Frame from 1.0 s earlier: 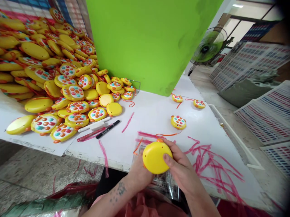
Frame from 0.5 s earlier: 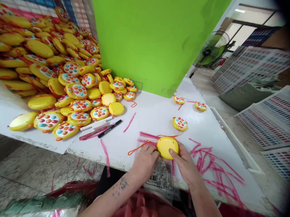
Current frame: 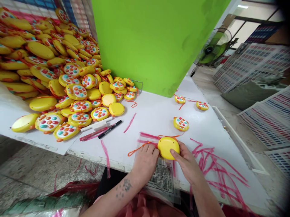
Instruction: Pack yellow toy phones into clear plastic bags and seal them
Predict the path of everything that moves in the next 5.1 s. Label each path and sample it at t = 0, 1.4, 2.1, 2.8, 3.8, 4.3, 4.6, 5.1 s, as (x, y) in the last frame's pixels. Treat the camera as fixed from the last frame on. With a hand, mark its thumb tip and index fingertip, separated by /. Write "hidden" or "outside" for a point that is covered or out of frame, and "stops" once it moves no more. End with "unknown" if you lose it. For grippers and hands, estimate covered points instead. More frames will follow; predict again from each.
yellow toy phone: (169, 148) (167, 141) (160, 159) (160, 173) (163, 180) (161, 179) (159, 178) (159, 177)
left hand: (156, 155)/(158, 155) (160, 160)/(161, 157) (159, 155)/(159, 156) (151, 148)/(148, 137) (158, 164)/(172, 158) (157, 153)/(161, 159) (155, 150)/(156, 156) (157, 153)/(162, 153)
right hand: (173, 149)/(172, 139) (170, 143)/(171, 132) (176, 144)/(172, 140) (179, 149)/(176, 141) (178, 152)/(175, 144) (175, 153)/(171, 143) (163, 156)/(158, 148) (162, 154)/(157, 145)

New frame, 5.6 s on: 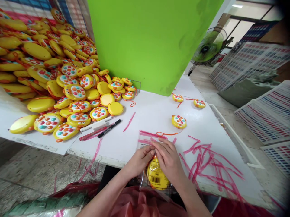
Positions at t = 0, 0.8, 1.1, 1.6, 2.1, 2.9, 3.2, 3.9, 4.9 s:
yellow toy phone: (158, 174) (159, 174) (159, 175) (159, 175) (159, 174) (164, 169) (161, 171) hidden hidden
clear plastic bag: (157, 172) (157, 173) (157, 173) (157, 175) (157, 173) (163, 166) (161, 169) hidden hidden
clear plastic bag: hidden hidden hidden hidden hidden hidden hidden (156, 163) (159, 171)
left hand: (157, 151)/(161, 149) (156, 152)/(162, 150) (156, 153)/(162, 151) (157, 154)/(162, 154) (155, 152)/(160, 153) (152, 149)/(156, 149) (150, 151)/(151, 153) (155, 150)/(157, 156) (164, 160)/(163, 153)
right hand: (159, 151)/(151, 142) (159, 150)/(153, 142) (161, 149)/(154, 143) (161, 152)/(153, 146) (162, 150)/(157, 140) (178, 149)/(172, 147) (179, 157)/(173, 156) unknown

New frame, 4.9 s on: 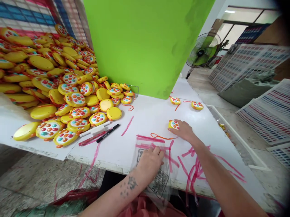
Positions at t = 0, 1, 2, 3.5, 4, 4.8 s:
yellow toy phone: (174, 126) (162, 144) (158, 160) (160, 172) stops
clear plastic bag: (156, 175) (160, 177) (156, 175) (158, 168) (158, 170) (158, 171)
left hand: (162, 163)/(161, 156) (158, 159)/(160, 155) (156, 155)/(158, 157) (154, 150)/(153, 154) (155, 152)/(156, 152) (155, 152)/(157, 154)
right hand: (169, 128)/(175, 120) (165, 144)/(166, 133) (167, 153)/(162, 145) (172, 149)/(170, 141) (168, 150)/(165, 144) (167, 151)/(163, 145)

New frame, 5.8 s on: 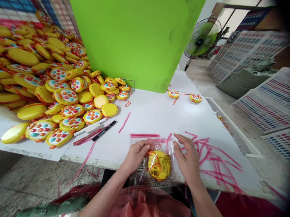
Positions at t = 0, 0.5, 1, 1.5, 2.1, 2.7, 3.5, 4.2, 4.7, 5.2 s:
clear plastic bag: (157, 162) (156, 167) (158, 164) (155, 168) (161, 165) stops
left hand: (151, 146)/(153, 146) (152, 147)/(156, 148) (152, 147)/(156, 147) (151, 148)/(156, 152) (151, 149)/(155, 148) (152, 148)/(156, 147) (151, 148)/(156, 147) (152, 148)/(155, 146) (151, 148)/(155, 149) (152, 149)/(157, 148)
right hand: (175, 143)/(173, 135) (151, 145)/(143, 136) (183, 137)/(182, 131) (152, 145)/(144, 139) (207, 134)/(210, 131) (190, 140)/(188, 135) (169, 145)/(168, 137) (169, 147)/(166, 141) (171, 145)/(168, 143) (168, 147)/(166, 143)

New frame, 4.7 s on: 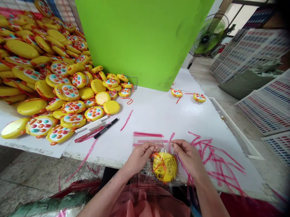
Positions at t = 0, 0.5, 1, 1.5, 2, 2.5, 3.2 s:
clear plastic bag: (163, 163) (163, 164) (163, 164) (163, 163) (162, 160) (164, 162) (168, 166)
left hand: (155, 147)/(159, 148) (156, 148)/(161, 147) (155, 149)/(161, 148) (154, 148)/(159, 147) (153, 145)/(156, 144) (154, 145)/(158, 143) (153, 152)/(159, 156)
right hand: (175, 145)/(172, 142) (173, 147)/(169, 143) (172, 147)/(169, 141) (172, 146)/(169, 139) (177, 145)/(175, 135) (181, 148)/(177, 141) (184, 150)/(183, 151)

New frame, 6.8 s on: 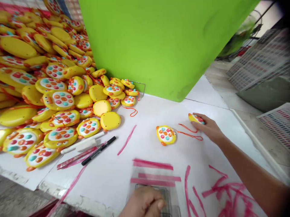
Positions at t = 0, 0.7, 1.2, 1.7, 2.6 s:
yellow toy phone: (197, 119) (214, 211) outside (176, 197) outside
clear plastic bag: (156, 194) (157, 190) (157, 197) outside outside
left hand: (164, 205)/(166, 213) (159, 189)/(155, 185) (165, 200)/(165, 197) outside outside/(166, 216)
right hand: (192, 122)/(193, 115) (239, 210)/(215, 189) outside/(226, 199) (184, 199)/(180, 176) (184, 214)/(174, 198)

